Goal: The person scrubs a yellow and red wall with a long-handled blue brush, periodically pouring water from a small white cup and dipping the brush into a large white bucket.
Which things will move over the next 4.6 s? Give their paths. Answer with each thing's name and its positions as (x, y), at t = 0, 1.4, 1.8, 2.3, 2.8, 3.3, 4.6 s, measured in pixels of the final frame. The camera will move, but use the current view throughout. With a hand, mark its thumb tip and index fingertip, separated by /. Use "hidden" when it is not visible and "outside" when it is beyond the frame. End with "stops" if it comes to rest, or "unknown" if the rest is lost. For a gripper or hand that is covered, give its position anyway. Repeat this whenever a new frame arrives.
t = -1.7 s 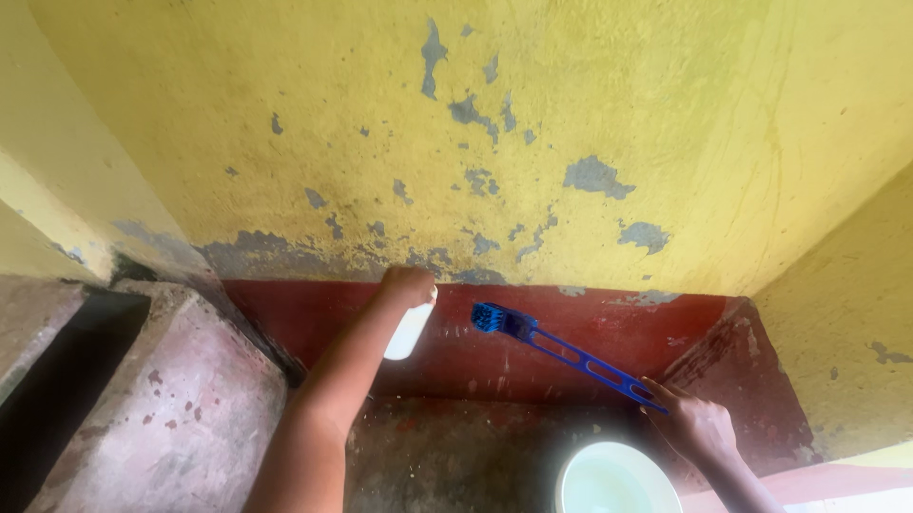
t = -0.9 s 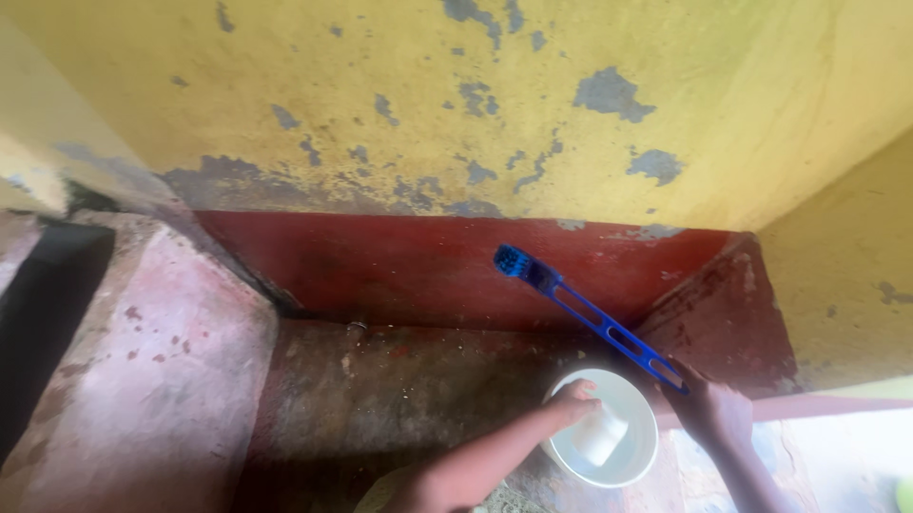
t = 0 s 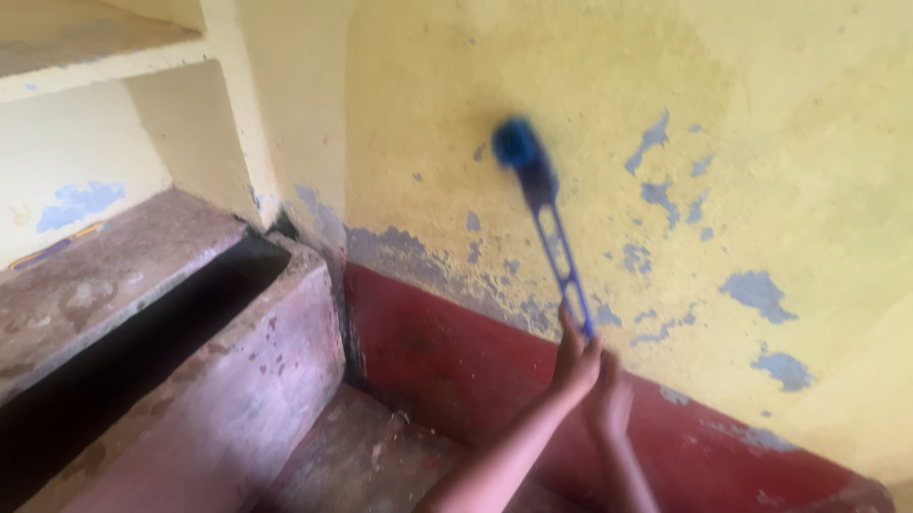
long-handled blue brush: (549, 231) (557, 177) (553, 209) (549, 239) (530, 247) (523, 245) (499, 212)
left hand: (598, 330)/(564, 296) (568, 292)/(543, 247) (570, 310)/(544, 270) (546, 336)/(526, 294) (526, 337)/(505, 294) (517, 334)/(498, 293) (520, 308)/(496, 270)
right hand: (592, 362)/(602, 350) (567, 316)/(571, 317) (572, 339)/(578, 337) (548, 359)/(558, 355) (531, 348)/(533, 346) (535, 332)/(535, 330) (523, 313)/(525, 311)

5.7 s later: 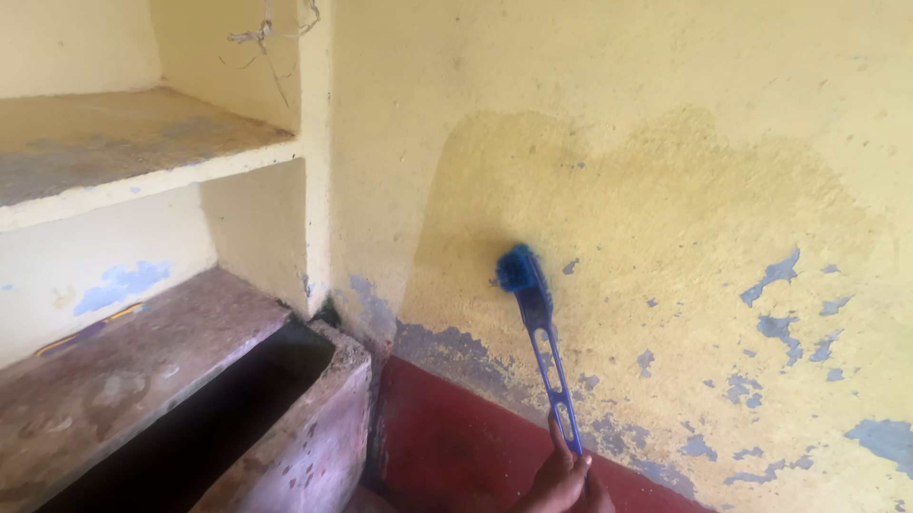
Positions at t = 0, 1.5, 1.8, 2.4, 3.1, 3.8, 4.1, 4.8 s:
long-handled blue brush: (544, 351) (534, 248) (519, 290) (518, 278) (500, 276) (529, 273) (530, 256) (620, 310)
left hand: (584, 435)/(546, 395) (544, 354)/(518, 311) (508, 385)/(495, 340) (496, 377)/(483, 334) (493, 371)/(474, 325) (543, 365)/(515, 314) (570, 338)/(533, 280) (613, 390)/(607, 330)
right hand: (595, 424)/(586, 433) (542, 380)/(539, 380) (521, 395)/(518, 395) (508, 394)/(505, 396) (501, 401)/(497, 402) (551, 389)/(547, 399) (577, 384)/(575, 404) (604, 432)/(581, 449)

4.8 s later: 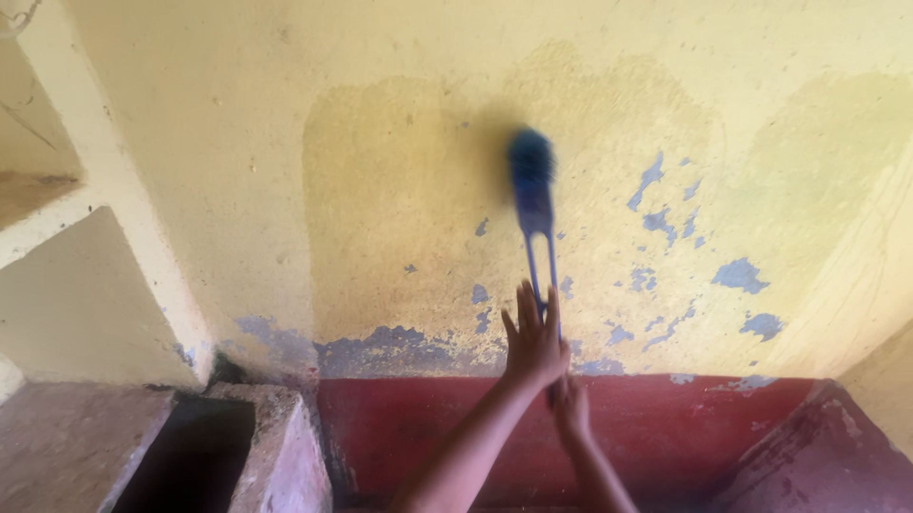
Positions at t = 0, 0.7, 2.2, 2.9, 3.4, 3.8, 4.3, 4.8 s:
long-handled blue brush: (541, 256) (582, 244) (426, 179) (624, 201) (347, 235) (497, 234) (401, 266) (486, 273)
left hand: (562, 331)/(540, 281) (486, 320)/(487, 325) (310, 235)/(296, 254) (507, 246)/(493, 260) (320, 349)/(329, 364) (434, 330)/(443, 345) (383, 370)/(391, 375) (449, 370)/(458, 378)
right hand: (561, 366)/(548, 390) (494, 332)/(487, 331) (357, 198)/(396, 194) (552, 214)/(575, 218) (319, 303)/(348, 273) (448, 295)/(473, 275) (380, 329)/(404, 306) (456, 330)/(478, 313)

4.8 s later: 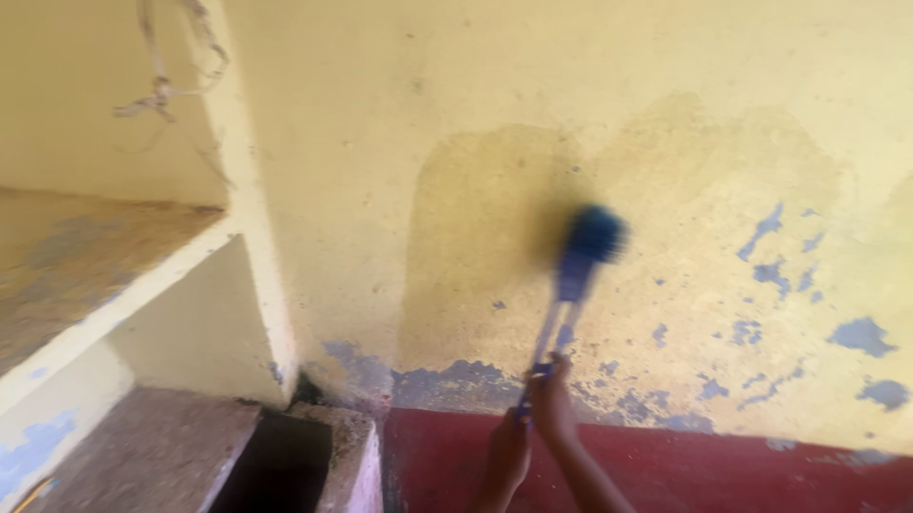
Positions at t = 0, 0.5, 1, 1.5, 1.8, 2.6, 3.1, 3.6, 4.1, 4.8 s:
long-handled blue brush: (562, 316) (587, 337) (641, 346) (669, 328) (723, 374) (734, 351) (750, 370) (758, 363) (784, 330) (774, 378)
left hand: (520, 413)/(526, 421) (504, 407)/(500, 417) (564, 427)/(561, 440) (593, 412)/(590, 428) (629, 434)/(623, 452) (635, 415)/(630, 430) (647, 430)/(639, 439) (656, 422)/(649, 435) (678, 405)/(668, 417) (661, 430)/(654, 430)
right hand: (531, 372)/(553, 356) (536, 373)/(560, 364) (591, 393)/(614, 378) (622, 375)/(652, 361) (667, 401)/(689, 392) (682, 381)/(707, 372) (691, 397)/(715, 387) (700, 387)/(725, 379) (722, 365)/(748, 353) (724, 382)/(741, 379)

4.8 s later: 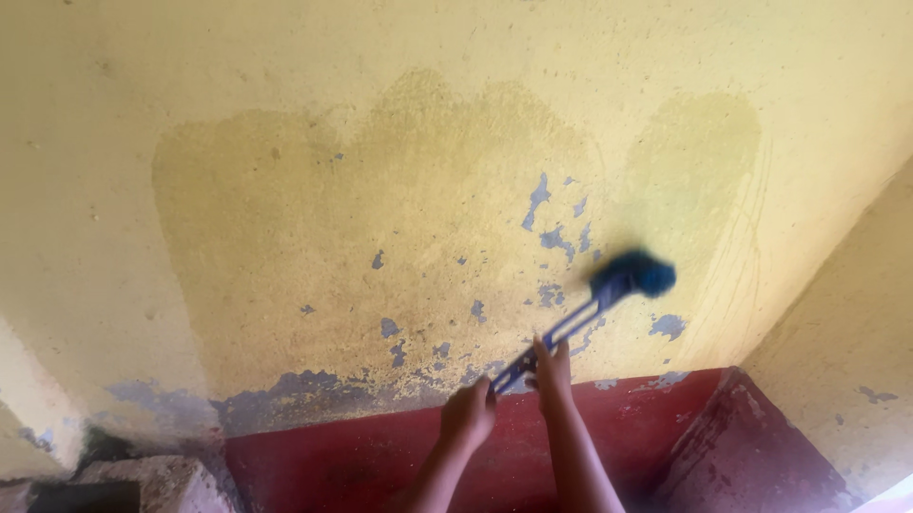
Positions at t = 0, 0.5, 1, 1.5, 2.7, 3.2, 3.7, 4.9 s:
long-handled blue brush: (575, 322) (597, 281) (600, 263) (630, 309) (625, 299) (623, 251) (630, 330) (656, 241)
left hand: (492, 393)/(488, 394) (518, 377)/(516, 383) (529, 379)/(527, 385) (543, 392)/(541, 396) (549, 386)/(546, 392) (554, 360)/(550, 367) (550, 406)/(547, 403) (571, 339)/(566, 347)
right hand: (536, 336)/(554, 328) (555, 315)/(582, 302) (566, 312)/(592, 294) (590, 336)/(613, 323) (587, 328)/(607, 314) (588, 298)/(607, 282) (593, 350)/(609, 344) (614, 279)/(634, 262)

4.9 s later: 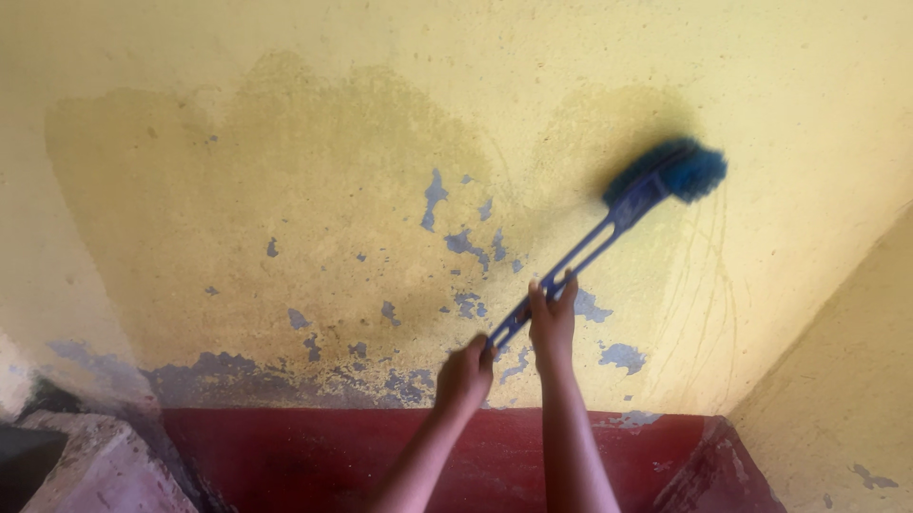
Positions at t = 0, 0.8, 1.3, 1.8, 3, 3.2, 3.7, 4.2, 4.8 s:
long-handled blue brush: (592, 247) (485, 321) (445, 356) (432, 363) (370, 325) (362, 345) (371, 347) (396, 326) (451, 330)
left hand: (491, 346)/(488, 355) (394, 415)/(395, 418) (349, 447)/(350, 449) (328, 449)/(334, 445) (304, 447)/(310, 461) (307, 460)/(314, 478) (364, 387)/(356, 376) (390, 326)/(398, 323) (498, 363)/(444, 336)
right hand: (534, 285)/(568, 269) (434, 356)/(470, 343) (397, 387)/(429, 374) (383, 390)/(414, 380) (324, 385)/(364, 360) (325, 396)/(356, 373) (383, 392)/(399, 376) (448, 407)/(456, 390) (487, 387)/(483, 386)

